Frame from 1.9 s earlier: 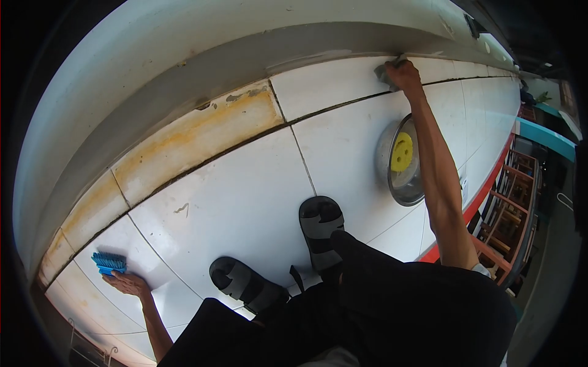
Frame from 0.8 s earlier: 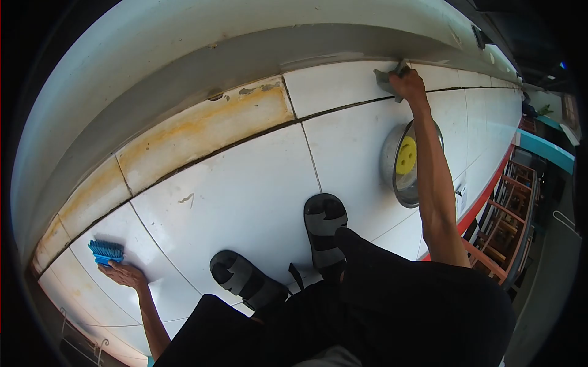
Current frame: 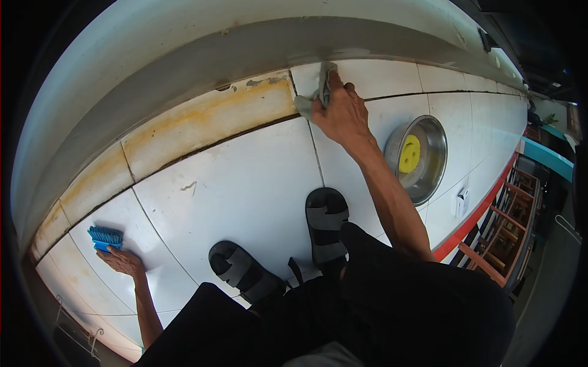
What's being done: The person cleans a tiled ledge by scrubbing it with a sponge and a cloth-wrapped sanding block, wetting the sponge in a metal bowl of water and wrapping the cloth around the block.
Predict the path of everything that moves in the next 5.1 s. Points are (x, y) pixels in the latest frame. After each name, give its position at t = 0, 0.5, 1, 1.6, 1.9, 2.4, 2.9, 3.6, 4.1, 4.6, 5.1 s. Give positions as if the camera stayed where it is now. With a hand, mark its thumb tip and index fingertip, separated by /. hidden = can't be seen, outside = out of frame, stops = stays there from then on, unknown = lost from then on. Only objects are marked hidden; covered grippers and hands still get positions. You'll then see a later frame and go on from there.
gray-green cloth: (319, 89) (312, 90) (324, 88) (329, 101) (358, 92) (353, 82) (354, 80) (331, 93) (326, 84) (322, 76) (386, 76)
right hand: (318, 101)/(340, 77) (311, 103)/(330, 74) (323, 99)/(339, 72) (325, 122)/(341, 101) (368, 105)/(355, 76) (380, 79)/(350, 76) (384, 82)/(354, 77) (364, 82)/(331, 92) (356, 85)/(325, 80) (353, 83)/(324, 69) (410, 86)/(388, 70)

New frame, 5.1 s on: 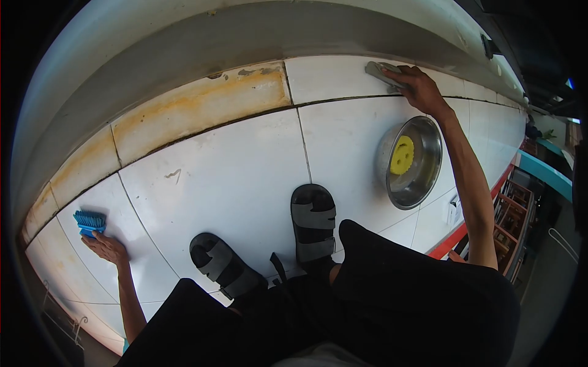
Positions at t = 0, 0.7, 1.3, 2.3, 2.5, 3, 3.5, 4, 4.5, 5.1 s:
gray-green cloth: (383, 74) (418, 86) (416, 86) (421, 86) (419, 85) (420, 86) (415, 80) (423, 82) (418, 80) (397, 84)
right hand: (408, 86)/(385, 68) (424, 92)/(422, 71) (416, 82)/(422, 70) (421, 95)/(418, 70) (423, 96)/(421, 72) (429, 97)/(421, 76) (430, 92)/(414, 74) (437, 94)/(423, 77) (435, 90)/(419, 73) (418, 94)/(399, 83)

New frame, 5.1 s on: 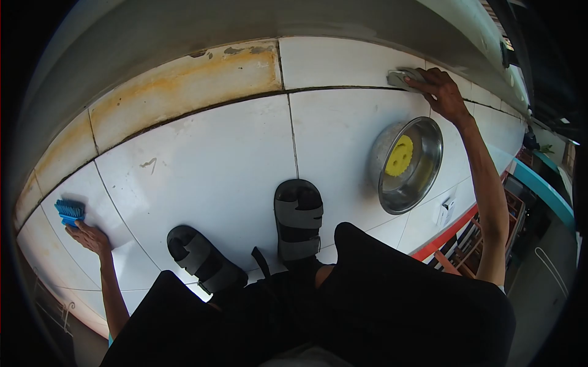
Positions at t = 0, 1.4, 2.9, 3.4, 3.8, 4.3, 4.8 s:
gray-green cloth: (403, 78) (421, 81) (311, 63) (320, 82) (351, 84) (370, 72) (354, 74)
right hand: (426, 91)/(407, 77) (427, 78)/(431, 67) (311, 78)/(322, 51) (313, 99)/(328, 76) (374, 103)/(354, 75) (401, 83)/(371, 69) (386, 84)/(354, 73)

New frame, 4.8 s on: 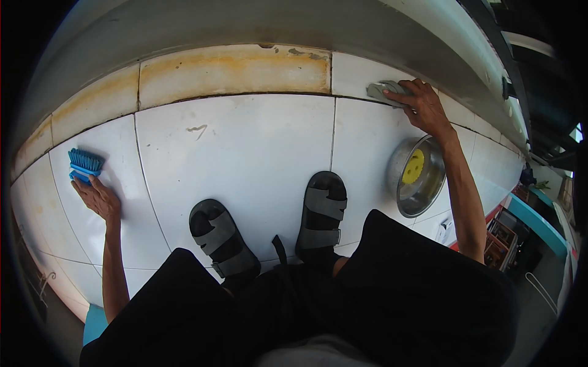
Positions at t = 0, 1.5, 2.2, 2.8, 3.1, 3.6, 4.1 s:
gray-green cloth: (386, 93) (353, 76) (356, 66) (354, 64) (342, 63) (359, 65) (387, 85)
right hand: (409, 103)/(387, 91) (384, 91)/(362, 72) (386, 83)/(363, 61) (388, 82)/(362, 59) (374, 80)/(349, 59) (377, 82)/(357, 57) (408, 105)/(395, 80)

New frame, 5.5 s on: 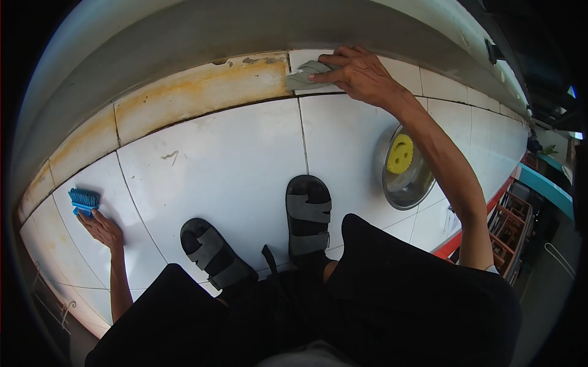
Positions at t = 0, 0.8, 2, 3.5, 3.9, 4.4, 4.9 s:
gray-green cloth: (309, 76) (336, 60) (280, 134) stops
yellow smiley sponge: (400, 154) (400, 154) (402, 143) (450, 107) (428, 83) (301, 67) (445, 90)
right hand: (340, 79)/(315, 76) (362, 79)/(343, 58) (392, 143)/(410, 127) (459, 88)/(450, 89) (424, 70)/(434, 71) (314, 72)/(310, 67) (447, 80)/(448, 78)

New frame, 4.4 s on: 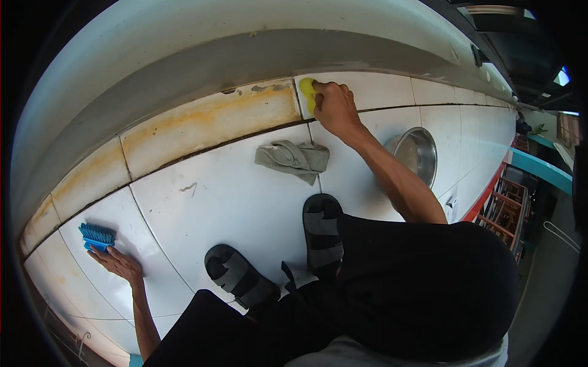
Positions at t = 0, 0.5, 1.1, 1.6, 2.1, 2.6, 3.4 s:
yellow smiley sponge: (309, 94) (435, 95) (200, 118) (365, 78) (148, 127) (407, 87) (430, 154)
left hand: (107, 245)/(89, 243) (108, 244)/(91, 255) (108, 247)/(92, 250) (111, 249)/(93, 249) (112, 245)/(94, 245) unknown
right hand: (322, 98)/(316, 92) (436, 85)/(437, 83) (220, 106)/(209, 96) (378, 72)/(368, 63) (167, 131)/(157, 118) (413, 82)/(413, 77) (445, 160)/(438, 142)

